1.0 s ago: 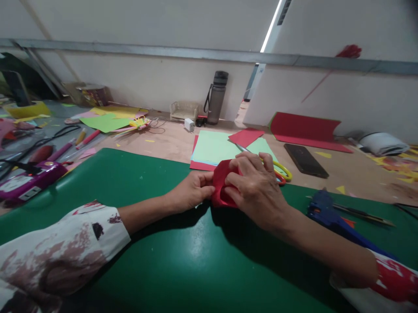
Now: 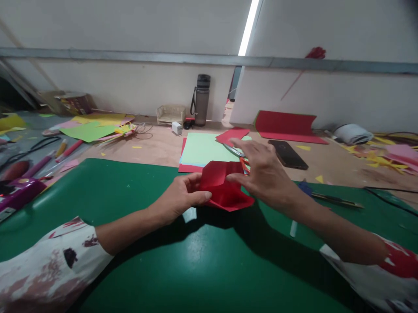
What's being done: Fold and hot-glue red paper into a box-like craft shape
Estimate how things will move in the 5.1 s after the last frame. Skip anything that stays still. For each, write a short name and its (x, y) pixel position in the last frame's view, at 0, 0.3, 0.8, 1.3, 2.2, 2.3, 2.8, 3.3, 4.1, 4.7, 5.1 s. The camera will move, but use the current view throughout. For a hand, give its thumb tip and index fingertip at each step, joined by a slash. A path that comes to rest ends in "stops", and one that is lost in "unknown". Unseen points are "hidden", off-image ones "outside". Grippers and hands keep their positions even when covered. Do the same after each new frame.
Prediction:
folded red paper craft: (221, 186) (226, 186) (229, 204) (222, 204) (223, 212) (222, 211) (227, 203) (232, 201) (230, 198) (222, 199) (224, 195)
left hand: (215, 198)/(216, 178) (213, 193)/(214, 178) (219, 201)/(219, 189) (219, 197)/(214, 193) (217, 204)/(211, 215) (213, 204)/(212, 214) (214, 203)/(199, 220) (215, 199)/(210, 213) (208, 195)/(203, 209) (202, 196)/(207, 202) (214, 193)/(216, 184)
right hand: (229, 171)/(227, 144) (241, 182)/(242, 160) (233, 198)/(235, 197) (230, 198)/(228, 195) (239, 212)/(240, 218) (241, 210)/(240, 218) (240, 194)/(227, 187) (243, 199)/(247, 212) (249, 198)/(253, 211) (247, 207)/(248, 216) (243, 210)/(249, 218)

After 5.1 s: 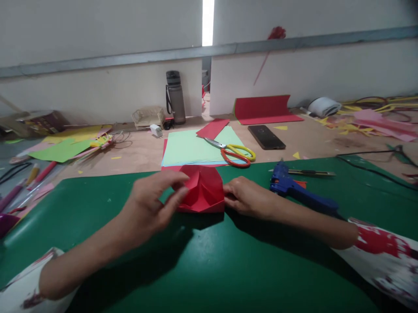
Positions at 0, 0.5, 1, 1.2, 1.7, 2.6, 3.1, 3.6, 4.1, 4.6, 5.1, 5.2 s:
folded red paper craft: (201, 190) (205, 187) (206, 189) (206, 189) (215, 183) (209, 180) (208, 183) (212, 183) (212, 182) (214, 183) stops
left hand: (186, 190)/(188, 181) (211, 208)/(210, 213) (209, 214)/(216, 220) (204, 214)/(211, 223) (215, 217)/(214, 212) (215, 204)/(216, 212) (212, 214)/(212, 219) (217, 215)/(217, 223) (218, 216)/(223, 222) (219, 214)/(227, 219) (218, 211)/(220, 214) (215, 213)/(218, 216)
right hand: (225, 200)/(231, 206) (229, 202)/(234, 207) (229, 209)/(227, 213) (223, 204)/(229, 206) (229, 193)/(237, 206) (219, 192)/(220, 200) (218, 202)/(235, 215) (229, 205)/(227, 211) (227, 204)/(224, 206) (224, 210)/(219, 215) (222, 207)/(223, 214) (223, 207)/(223, 214)

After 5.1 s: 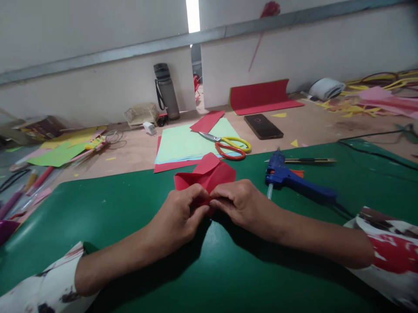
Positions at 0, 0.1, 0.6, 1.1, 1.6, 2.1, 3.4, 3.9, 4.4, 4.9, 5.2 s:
folded red paper craft: (206, 178) (207, 179) (203, 184) (200, 183) (199, 182) (198, 187) (189, 199) (190, 204) (195, 205) stops
left hand: (208, 206)/(210, 209) (206, 208)/(209, 211) (202, 211)/(209, 215) (205, 210)/(213, 213) (205, 209)/(207, 192) (165, 210)/(175, 177) (187, 196)/(192, 191) (181, 199)/(188, 199) (184, 203)/(185, 214) (180, 198)/(177, 215) (181, 199)/(186, 207)
right hand: (213, 202)/(214, 209) (214, 201)/(215, 209) (220, 208)/(219, 212) (217, 218)/(223, 214) (214, 207)/(209, 203) (222, 200)/(228, 207) (213, 216)/(211, 213) (215, 190)/(209, 188) (213, 199)/(202, 198) (211, 198)/(207, 205) (214, 196)/(204, 202)

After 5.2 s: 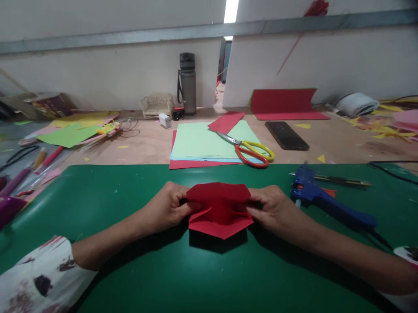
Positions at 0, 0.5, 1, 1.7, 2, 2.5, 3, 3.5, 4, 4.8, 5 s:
folded red paper craft: (219, 210) (217, 198) (218, 201) (223, 204) (226, 190) (223, 187) (224, 183) (223, 185) (214, 203) (213, 206) (214, 209)
left hand: (205, 205)/(207, 213) (182, 194)/(180, 189) (197, 220)/(204, 198) (210, 222)/(206, 176) (218, 199)/(206, 155) (210, 182)/(208, 165) (209, 182)/(206, 168) (205, 201)/(204, 164) (188, 230)/(202, 207) (191, 225)/(199, 228) (189, 226)/(191, 233)
right hand: (240, 206)/(227, 211) (240, 203)/(232, 198) (249, 192)/(242, 173) (235, 198)/(250, 210) (237, 180)/(242, 198) (247, 168)/(236, 173) (243, 186)/(235, 174) (244, 202)/(239, 167) (249, 223)/(235, 222) (244, 228)/(236, 236) (242, 227)/(236, 235)

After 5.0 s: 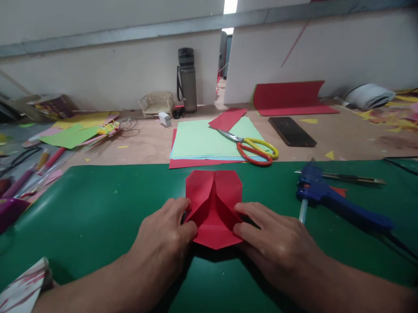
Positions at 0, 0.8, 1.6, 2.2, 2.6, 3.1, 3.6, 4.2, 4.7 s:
folded red paper craft: (214, 210) (211, 207) (210, 209) (220, 205) (219, 200) (214, 204) (215, 205) (218, 207) (218, 201)
left hand: (188, 227)/(191, 235) (174, 229)/(182, 236) (173, 235)/(183, 239) (185, 233)/(186, 243) (175, 228)/(204, 219) (190, 212)/(198, 222) (194, 215)/(195, 226) (193, 222)/(199, 225) (196, 212)/(201, 214)
right hand: (244, 229)/(238, 237) (241, 227)/(239, 236) (245, 232)/(237, 236) (220, 243)/(210, 244) (211, 246)/(203, 242) (206, 238)/(204, 245) (216, 242)/(201, 246) (216, 238)/(210, 241) (249, 184)/(242, 167)

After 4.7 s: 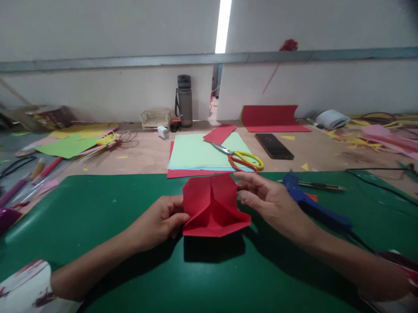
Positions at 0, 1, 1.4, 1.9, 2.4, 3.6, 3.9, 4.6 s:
folded red paper craft: (213, 206) (215, 222) (217, 222) (218, 221) (219, 225) (215, 201) (221, 196) (220, 191)
left hand: (194, 216)/(199, 218) (210, 223)/(203, 227) (215, 217)/(211, 221) (220, 216)/(215, 216) (219, 219)/(216, 220) (207, 204)/(207, 202) (200, 204)/(185, 189) (190, 197)/(197, 200)
right hand: (238, 190)/(233, 177) (227, 221)/(222, 214) (225, 218)/(223, 215) (221, 223)/(219, 212) (225, 225)/(225, 222) (245, 207)/(253, 210) (243, 200)/(245, 201) (252, 215)/(235, 191)

